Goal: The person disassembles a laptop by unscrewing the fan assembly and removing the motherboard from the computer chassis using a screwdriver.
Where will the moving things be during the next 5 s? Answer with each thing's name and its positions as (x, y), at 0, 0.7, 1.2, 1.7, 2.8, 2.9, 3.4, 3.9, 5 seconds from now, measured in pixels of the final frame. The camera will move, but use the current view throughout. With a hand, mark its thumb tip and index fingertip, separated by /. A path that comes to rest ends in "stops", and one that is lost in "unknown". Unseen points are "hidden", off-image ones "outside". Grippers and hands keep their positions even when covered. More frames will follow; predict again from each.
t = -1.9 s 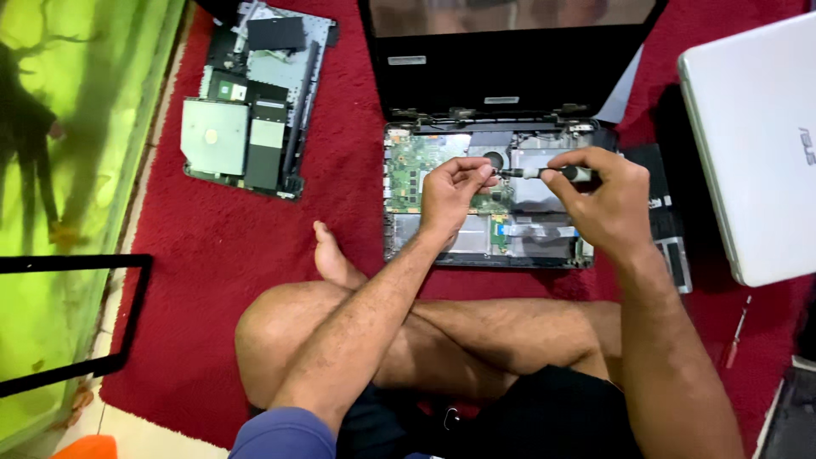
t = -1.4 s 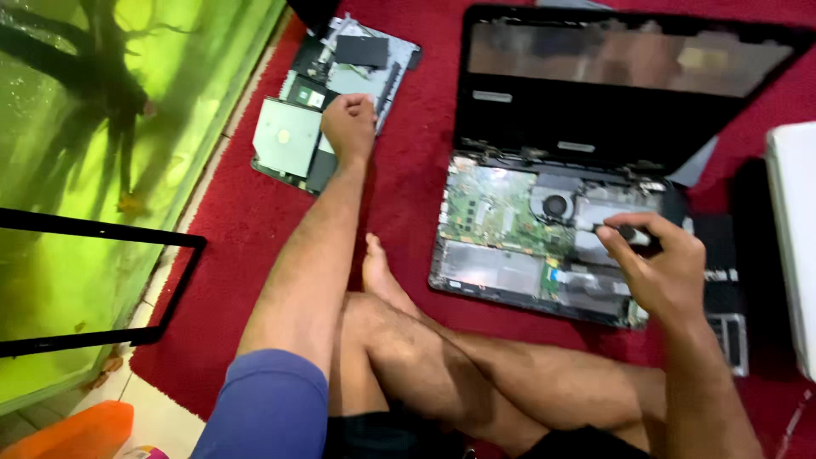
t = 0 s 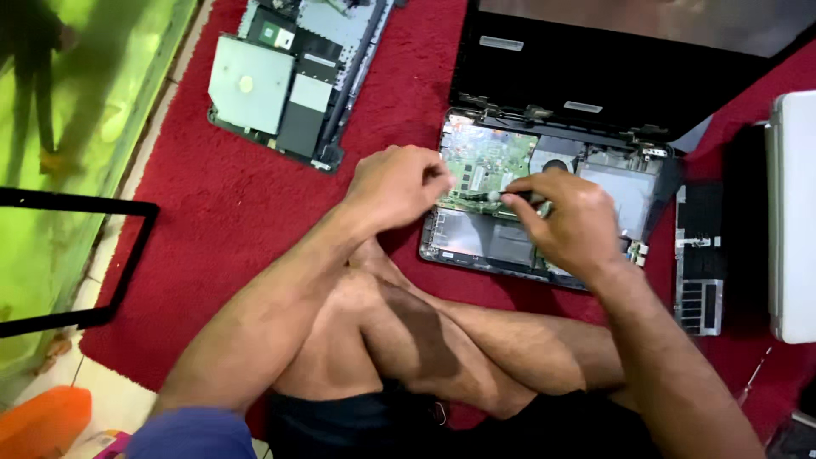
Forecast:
black and silver screwdriver: (513, 198) (466, 203) (447, 220) (445, 219) (445, 212) (451, 204) (453, 197) (448, 202) (539, 128)
left hand: (451, 186)/(450, 190) (425, 207)/(434, 202) (423, 209)/(429, 199) (423, 208)/(428, 202) (424, 199)/(429, 194) (432, 190)/(437, 185) (433, 190)/(437, 184) (429, 195)/(434, 190) (437, 190)/(426, 195)
right hand: (507, 197)/(508, 192) (457, 205)/(448, 196) (437, 219)/(432, 208) (434, 219)/(430, 208) (437, 212)/(435, 203) (443, 203)/(441, 194) (445, 200)/(441, 192) (444, 207)/(441, 201) (553, 102)/(531, 119)

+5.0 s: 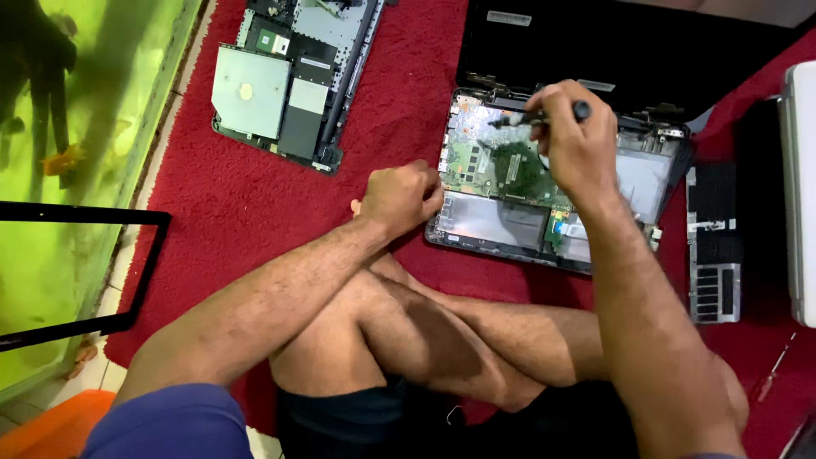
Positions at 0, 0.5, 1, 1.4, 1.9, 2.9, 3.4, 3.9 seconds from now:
black and silver screwdriver: (538, 117) (496, 87) (499, 84) (491, 71) (467, 89) (465, 93) (474, 91) (497, 104)
left hand: (440, 187)/(430, 192) (440, 107)/(446, 97) (453, 115)/(453, 99) (444, 109)/(457, 101) (450, 115)/(464, 102) (451, 116)/(459, 95) (467, 116)/(465, 97) (412, 76)/(407, 94)
right hand: (550, 91)/(530, 109) (499, 62)/(486, 83) (499, 60)/(487, 79) (480, 67)/(495, 53) (464, 88)/(470, 66) (468, 70)/(473, 74) (475, 93)/(474, 83) (484, 109)/(489, 107)

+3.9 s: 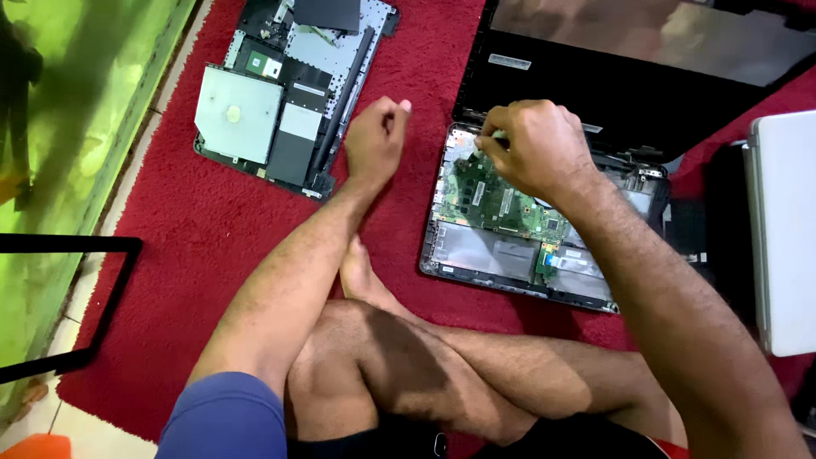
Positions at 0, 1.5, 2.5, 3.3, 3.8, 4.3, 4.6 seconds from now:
black and silver screwdriver: (495, 138) (471, 148) (471, 153) (579, 157) (566, 157) (544, 132) (549, 136)
left hand: (408, 104)/(402, 120) (270, 28)/(269, 22) (450, 169)/(463, 154) (422, 128)/(415, 138) (419, 133)/(417, 131) (267, 49)/(272, 66) (279, 43)/(275, 35)
right hand: (482, 142)/(487, 140) (501, 165)/(466, 141) (480, 147)/(483, 145) (575, 153)/(575, 153) (569, 160)/(567, 159) (563, 174)/(536, 148) (556, 181)/(551, 143)

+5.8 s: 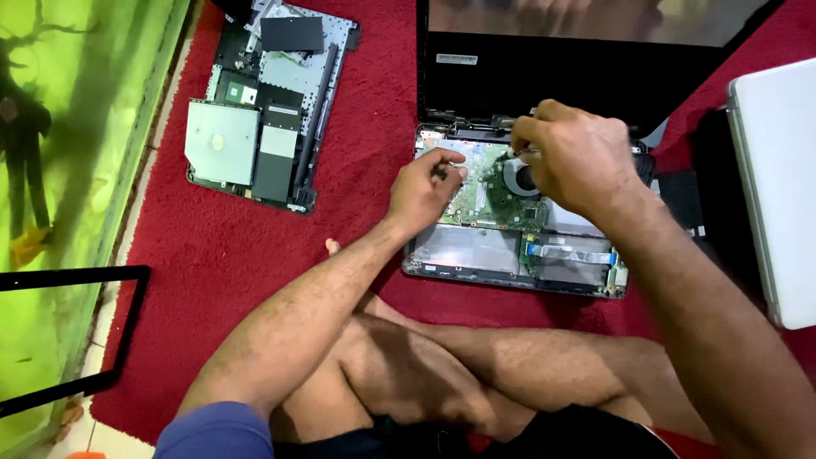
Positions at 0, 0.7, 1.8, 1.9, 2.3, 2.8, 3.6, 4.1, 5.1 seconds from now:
black and silver screwdriver: (523, 150) (562, 170) (532, 200) (526, 201) (521, 197) (524, 183) (519, 202) (532, 205) (598, 182)
left hand: (463, 174)/(464, 163) (490, 183)/(495, 187) (408, 145)/(411, 149) (406, 140)/(409, 145) (400, 136)/(405, 148) (249, 75)/(251, 71) (339, 56)/(343, 61) (456, 161)/(451, 161) (472, 184)/(469, 184)
right hand: (524, 157)/(523, 147) (560, 165)/(568, 159) (525, 199)/(538, 203) (528, 194)/(542, 206) (515, 204)/(528, 204) (525, 213)/(516, 185) (504, 202)/(537, 192) (530, 208)/(535, 199) (629, 203)/(644, 206)

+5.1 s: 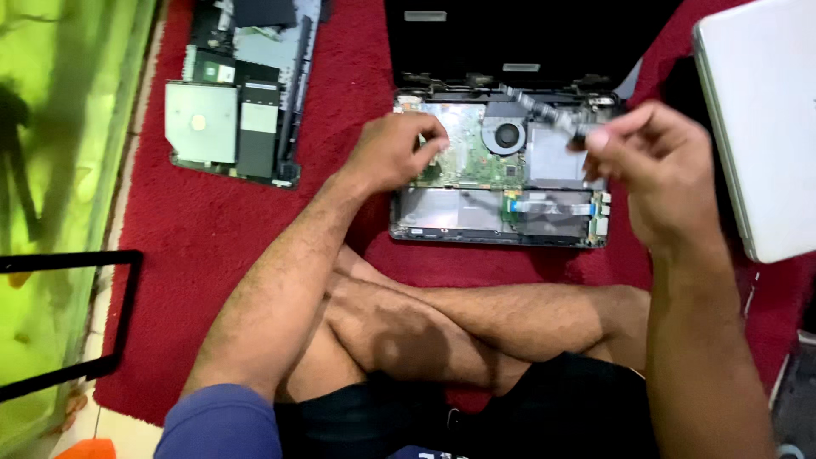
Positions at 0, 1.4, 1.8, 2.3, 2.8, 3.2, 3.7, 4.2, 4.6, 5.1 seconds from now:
black and silver screwdriver: (558, 120) (589, 141) (599, 152) stops
small port board with white ribbon cable: hidden (618, 216) (618, 216) (618, 216) (618, 216) (618, 216) (618, 216) (606, 231) (608, 239) (579, 241)
left hand: (446, 142)/(445, 144) (347, 66)/(372, 70) (417, 118)/(413, 107) (386, 161)/(394, 149) (385, 163)/(391, 151) (388, 164)/(391, 150) (408, 147)/(406, 119) (508, 230)/(493, 208) (506, 225)/(499, 210) (500, 222)/(490, 205)
right hand: (590, 138)/(604, 140) (583, 151)/(583, 139) (556, 164)/(551, 158) (519, 181)/(532, 174) (523, 178)/(526, 167) (528, 190)/(525, 166) (554, 198)/(529, 165) (565, 213)/(559, 211) (535, 200)/(541, 176) (514, 171)/(525, 167)

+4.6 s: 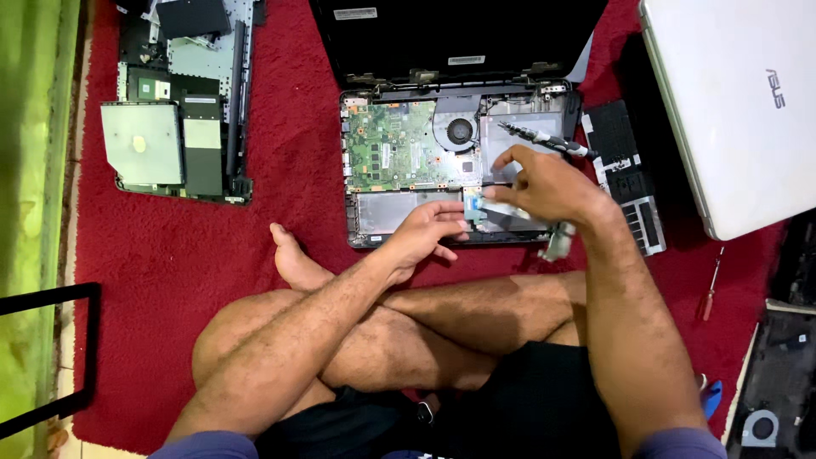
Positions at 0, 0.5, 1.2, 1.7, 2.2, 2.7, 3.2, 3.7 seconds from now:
small port board with white ribbon cable: (558, 241) (536, 240) (536, 240) (536, 240) (536, 240) (536, 240) (536, 240) (542, 234)
left hand: (465, 227)/(460, 209) (461, 223)/(453, 204) (464, 227)/(458, 213) (342, 158)/(348, 148) (344, 159)/(347, 148) (341, 155)/(349, 132) (346, 152)/(346, 129) (341, 156)/(340, 121)
right hand: (491, 200)/(497, 173) (468, 171)/(479, 165) (466, 171)/(480, 165) (465, 180)/(486, 177) (461, 174)/(480, 164) (462, 178)/(481, 175) (460, 171)/(470, 177) (482, 155)/(482, 162)

